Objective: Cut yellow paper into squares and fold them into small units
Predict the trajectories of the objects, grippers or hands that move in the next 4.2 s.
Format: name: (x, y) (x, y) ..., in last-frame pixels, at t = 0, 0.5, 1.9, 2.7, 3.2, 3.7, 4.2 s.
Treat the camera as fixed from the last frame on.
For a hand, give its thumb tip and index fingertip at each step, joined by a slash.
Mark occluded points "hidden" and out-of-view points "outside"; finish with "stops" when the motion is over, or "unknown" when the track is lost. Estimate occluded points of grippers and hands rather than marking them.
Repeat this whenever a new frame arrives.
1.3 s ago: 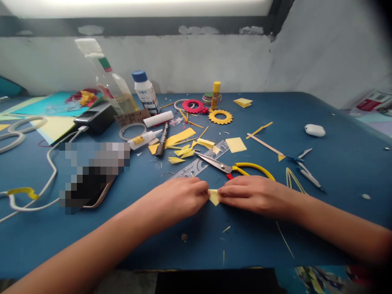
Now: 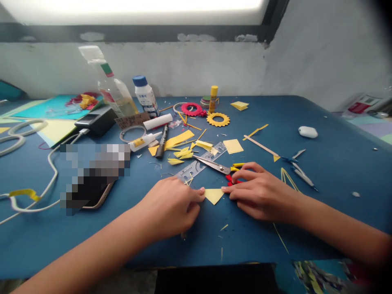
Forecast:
small folded yellow paper square: (214, 195) (216, 191) (216, 174) (185, 155) (171, 153) (170, 156) (173, 158)
scissors with red and yellow handles: (225, 170) (225, 170) (225, 170) (227, 168) (233, 162) (231, 175) (231, 176)
left hand: (196, 202)/(202, 203) (205, 192)/(210, 191) (217, 181)/(216, 173) (198, 158)/(189, 153) (189, 157)/(175, 146) (191, 160)/(176, 151) (193, 161)/(178, 154)
right hand: (235, 198)/(234, 203) (222, 199)/(217, 191) (230, 176)/(225, 166) (237, 177)/(241, 172) (233, 198)/(237, 167) (228, 211)/(237, 177) (229, 209)/(237, 179)

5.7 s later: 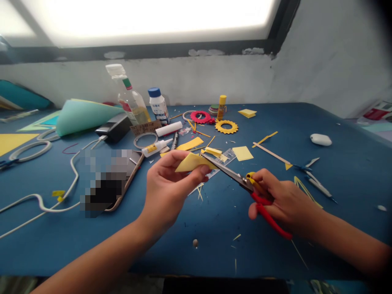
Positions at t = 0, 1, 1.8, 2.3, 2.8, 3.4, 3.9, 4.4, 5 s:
small folded yellow paper square: (192, 163) (202, 164) (206, 165) (212, 168) (212, 169) (206, 172) (208, 178) stops
scissors with red and yellow handles: (246, 184) (250, 165) (248, 172) (242, 181) (242, 184) (240, 188) stops
left hand: (208, 167)/(195, 160) (211, 164)/(210, 164) (212, 164)/(204, 166) (218, 171)/(205, 169) (218, 179)/(208, 158) (206, 164)/(194, 168) stops
right hand: (245, 198)/(254, 192) (247, 193)/(255, 183) (249, 202)/(252, 186) (243, 212)/(247, 192) (248, 219)/(246, 198) (251, 220)/(243, 198) (245, 212)/(244, 196) (247, 204)/(247, 198) (247, 217)/(249, 198)

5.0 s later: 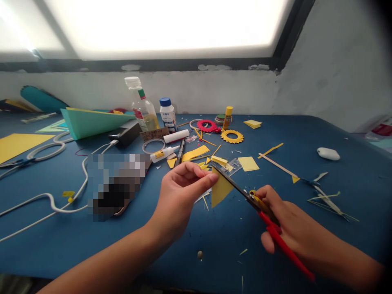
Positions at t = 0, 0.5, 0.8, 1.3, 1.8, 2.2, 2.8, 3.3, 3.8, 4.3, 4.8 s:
small folded yellow paper square: (220, 189) (220, 189) (220, 190) (220, 190) (221, 188) (223, 182) (247, 182) (243, 185) (238, 207) (242, 194) (243, 200)
scissors with red and yellow handles: (251, 199) (251, 199) (252, 198) (252, 198) (252, 189) (242, 186) stops
left hand: (218, 175)/(205, 179) (219, 176)/(205, 180) (218, 177)/(205, 181) (219, 176)/(205, 180) (219, 177)/(205, 181) (221, 176)/(212, 167) (242, 179)/(236, 180) (243, 190)/(233, 169) (243, 197)/(239, 189) (247, 190)/(246, 186) (249, 196)/(249, 194)
right hand: (255, 231)/(257, 210) (251, 228)/(255, 208) (251, 222)/(256, 205) (255, 214)/(259, 211) (256, 210)/(262, 207) (255, 198)/(253, 185) (261, 184)/(249, 178) (268, 193)/(259, 195) (251, 211)/(245, 209) (246, 197)/(252, 196) (249, 196)/(250, 191)

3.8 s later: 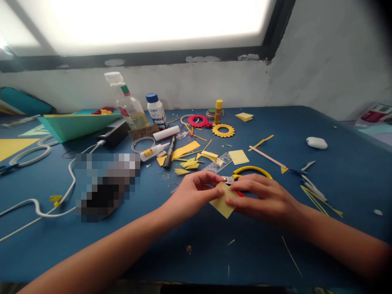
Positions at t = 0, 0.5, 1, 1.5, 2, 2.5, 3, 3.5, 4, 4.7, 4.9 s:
small folded yellow paper square: (224, 201) (226, 188) (227, 195) (228, 196) (227, 196) (223, 207) (224, 207) (223, 209) (225, 209) (223, 209) (222, 210)
left hand: (228, 191)/(225, 184) (231, 184)/(231, 180) (233, 190)/(233, 188) (234, 190)/(232, 191) (233, 190)/(232, 192) (220, 208)/(221, 206) (217, 216)/(219, 214) (217, 220)/(218, 213) (219, 221)/(220, 219) (202, 244)/(216, 233) (216, 233)/(215, 225)
right hand: (237, 204)/(230, 203) (231, 191)/(236, 190) (233, 190)/(234, 185) (234, 191)/(234, 187) (232, 191)/(233, 186) (226, 204)/(224, 205) (232, 217)/(227, 218) (232, 227)/(235, 223) (247, 211)/(246, 215) (243, 218)/(238, 218) (243, 215)/(240, 217)

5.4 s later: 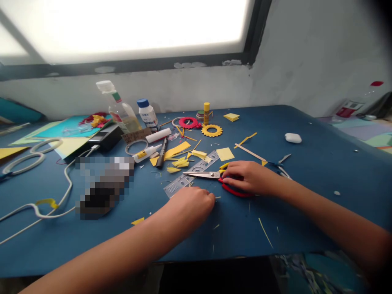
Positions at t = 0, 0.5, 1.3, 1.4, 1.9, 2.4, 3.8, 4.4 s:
small folded yellow paper square: (211, 190) (215, 177) (218, 175) (218, 176) (217, 177) (217, 178) (211, 204) (210, 204)
left hand: (205, 202)/(210, 208) (218, 175)/(217, 177) (216, 175)/(220, 180) (215, 171)/(220, 179) (216, 174)/(224, 178) (219, 176)/(226, 178) (207, 197)/(206, 202) (200, 201)/(205, 199)
right hand: (224, 181)/(222, 180) (222, 185)/(222, 188) (225, 179)/(223, 180) (225, 178)/(222, 180) (230, 179)/(219, 169) (229, 179)/(220, 173) (215, 194)/(209, 192) (217, 200)/(210, 199)

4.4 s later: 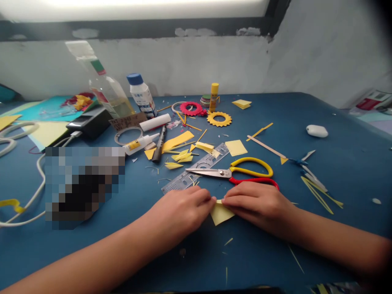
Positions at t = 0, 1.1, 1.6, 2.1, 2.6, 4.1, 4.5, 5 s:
left hand: (209, 208)/(214, 203) (196, 214)/(201, 218) (216, 215)/(215, 207) (208, 205)/(212, 208) (205, 213)/(212, 213) (217, 216)/(212, 216) (208, 220)/(201, 224) (206, 219)/(217, 213)
right hand: (231, 208)/(222, 205) (235, 209)/(224, 211) (225, 197)/(215, 185) (225, 220)/(215, 212) (224, 212)/(223, 212) (231, 202)/(225, 206) stops

